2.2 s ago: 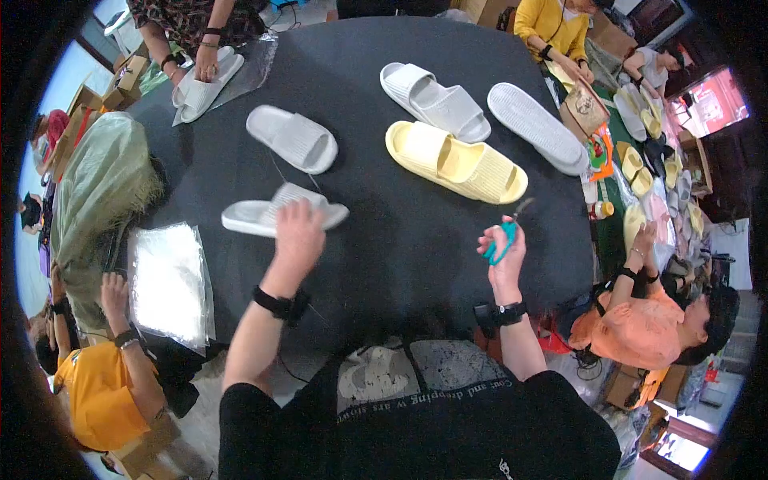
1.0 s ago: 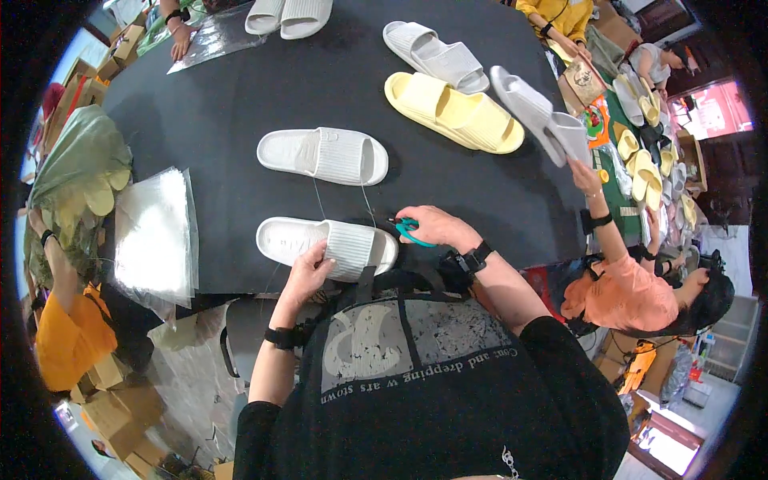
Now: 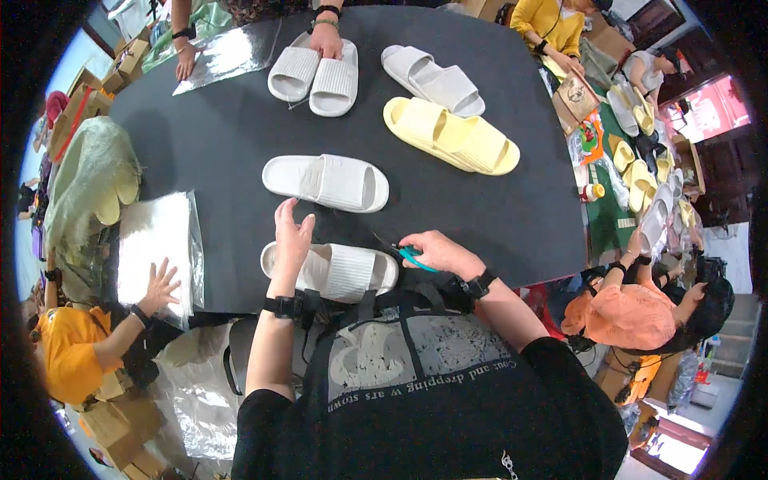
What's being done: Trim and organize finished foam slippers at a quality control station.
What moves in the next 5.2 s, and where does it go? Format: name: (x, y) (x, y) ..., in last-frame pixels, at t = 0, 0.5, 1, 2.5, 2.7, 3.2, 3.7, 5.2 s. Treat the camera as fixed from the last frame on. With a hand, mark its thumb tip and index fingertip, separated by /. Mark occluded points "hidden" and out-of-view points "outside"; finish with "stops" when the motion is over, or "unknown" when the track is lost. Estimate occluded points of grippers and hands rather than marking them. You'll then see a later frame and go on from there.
teal-handled scissors: (407, 254) (412, 258) (409, 257) (427, 242) (426, 241) (412, 238) (419, 236) (428, 241)
light grey foam slipper: (295, 68) (295, 68) (295, 68) (295, 68) (357, 148) (356, 156) (360, 165) (360, 165)
left hand: (310, 217)/(294, 201) (307, 207)/(303, 202) (256, 230)/(261, 229) (385, 210)/(385, 190) (382, 207)/(376, 204) (380, 208)/(376, 206) (360, 228)/(355, 229) (296, 306)/(295, 297)
right hand: (404, 264)/(401, 245) (408, 266)/(406, 247) (404, 266)/(403, 248) (423, 251)/(422, 234) (421, 251)/(416, 237) (406, 249)/(398, 238) (413, 245)/(410, 238) (420, 247)/(419, 237)

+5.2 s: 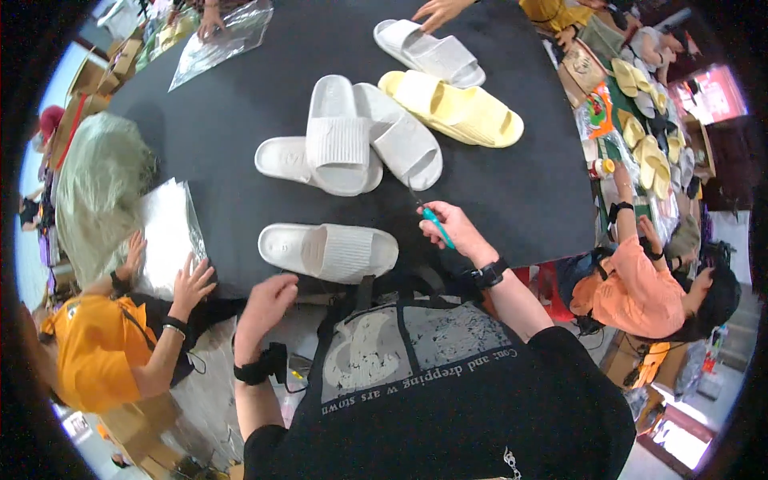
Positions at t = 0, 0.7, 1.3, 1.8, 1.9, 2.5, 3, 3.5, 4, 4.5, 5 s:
teal-handled scissors: (430, 217) (449, 217) (453, 212) (420, 225) (418, 225) (426, 209) (434, 193) (487, 185) (543, 186) (512, 186) (469, 198)
light grey foam slipper: (337, 136) (337, 136) (387, 178) (374, 196) (373, 199) (364, 218) (362, 229) (348, 211) (330, 181) (341, 211) (350, 206)
light grey foam slipper: (398, 136) (400, 138) (404, 124) (338, 139) (340, 142) (343, 157) (361, 164) (399, 164) (442, 173) (428, 188) (410, 198)
left hand: (294, 289)/(294, 280) (370, 150)/(378, 130) (388, 157)/(389, 146) (343, 199)/(338, 155) (345, 203)/(339, 159) (358, 214)/(351, 173) (366, 220)/(366, 189) (370, 212)/(371, 185) (347, 244)/(352, 238) (299, 217)/(284, 195) (294, 194)/(303, 187)
right hand: (421, 223)/(420, 213) (441, 222)/(441, 212) (443, 218)/(448, 199) (414, 232)/(419, 204) (414, 233)/(417, 206) (419, 218)/(424, 192) (421, 200)/(433, 175) (469, 185)/(481, 165) (529, 184)/(535, 165) (499, 189)/(500, 173) (459, 202)/(458, 184)

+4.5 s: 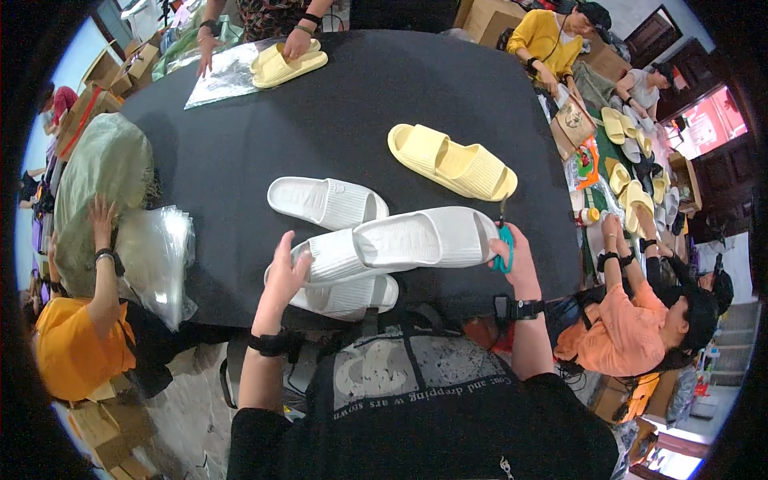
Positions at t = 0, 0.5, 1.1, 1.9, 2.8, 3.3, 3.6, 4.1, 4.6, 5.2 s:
teal-handled scissors: (504, 238) (464, 248) (514, 260) (482, 241) (422, 270) (422, 278) (422, 275) (420, 263) (413, 256) (444, 238)
light grey foam slipper: (340, 295) (340, 295) (340, 295) (340, 295) (353, 282) (370, 257) (369, 269) (365, 285) (369, 288) (373, 272)
light grey foam slipper: (326, 203) (326, 203) (326, 203) (353, 221) (354, 232) (345, 227) (343, 241) (351, 242) (359, 239) (377, 221)
light grey foam slipper: (347, 254) (354, 250) (418, 199) (501, 154) (501, 154) hidden hidden hidden hidden hidden
light grey foam slipper: (427, 238) (409, 247) (461, 222) (526, 177) (526, 177) hidden hidden hidden hidden hidden
left hand: (307, 256)/(293, 234) (303, 234)/(312, 228) (303, 249)/(298, 235) (334, 246)/(333, 235) (348, 260)/(350, 247) (340, 243)/(341, 238) (339, 255)/(341, 253) (344, 267)/(347, 259) (359, 275)/(357, 265) (367, 277)/(371, 253)
right hand: (492, 240)/(494, 226) (455, 252)/(454, 235) (509, 256)/(502, 245) (474, 235)/(474, 229) (413, 278)/(420, 255) (416, 288)/(422, 266) (416, 283)/(423, 263) (415, 269)/(422, 253) (410, 262)/(417, 243) (431, 241)/(442, 224)

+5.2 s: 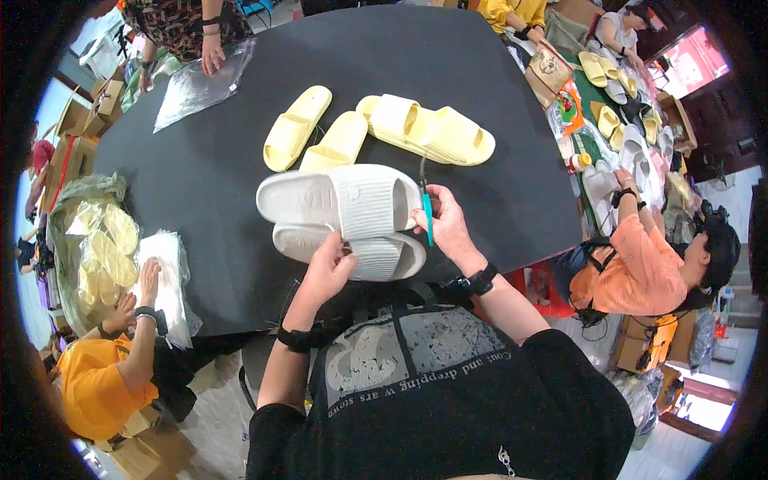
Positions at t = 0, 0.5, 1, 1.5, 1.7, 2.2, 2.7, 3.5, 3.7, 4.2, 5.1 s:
teal-handled scissors: (426, 205) (489, 180) (475, 195) (473, 211) (516, 201) (510, 160) (536, 214) (394, 255) (390, 254) (387, 248) (388, 255)
light grey foam slipper: (353, 253) (318, 215) (351, 235) (354, 225) (420, 158) (452, 97) (468, 118) stops
light grey foam slipper: (340, 200) (389, 178) (407, 215) (408, 219) (460, 173) (477, 121) (494, 139) stops
yellow foam slipper: (298, 127) (298, 127) (298, 127) (298, 127) (298, 127) (298, 127) (298, 127) (311, 207) stops
yellow foam slipper: (336, 144) (336, 144) (336, 144) (336, 144) (336, 144) (336, 144) (336, 144) (353, 189) stops
nested pair of yellow slippers: (426, 130) (426, 130) (426, 130) (426, 130) (426, 130) (477, 79) stops
left hand: (353, 259)/(353, 233) (331, 247)/(340, 230) (309, 262)/(291, 242) (306, 270)/(293, 252) (315, 300)/(314, 291) (298, 270)/(296, 263) (292, 193)/(291, 175) (332, 262)/(332, 255) (334, 259)/(336, 254) (336, 261)/(339, 256) (331, 266)/(335, 262)
right hand: (412, 211)/(422, 191) (474, 183)/(484, 162) (465, 201)/(466, 182) (461, 213)/(464, 201) (507, 191)/(513, 188) (511, 149)/(514, 150) (538, 201)/(539, 205) (392, 269)/(386, 251) (386, 266)/(385, 255) (379, 257)/(377, 255) (383, 267)/(379, 262)

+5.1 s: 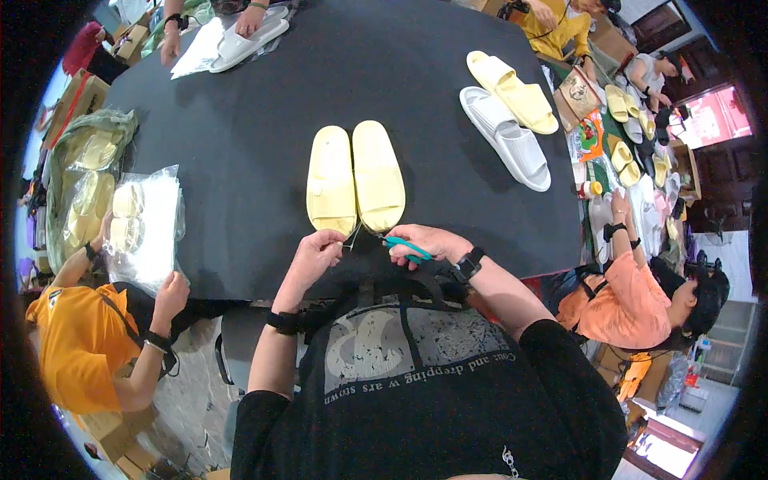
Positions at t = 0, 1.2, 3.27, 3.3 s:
teal-handled scissors: (397, 244) (413, 239) (440, 231) (440, 231)
yellow foam slipper: (331, 181) (334, 181) (357, 162) (357, 163)
yellow foam slipper: (378, 175) (378, 175) (396, 212) (395, 214)
left hand: (339, 245)/(343, 241) (284, 320)/(285, 317) (372, 215)/(359, 183) (373, 218)/(360, 186)
right hand: (391, 254)/(386, 249) (406, 246)/(405, 241) (435, 238)/(444, 216) (434, 237)/(444, 215)

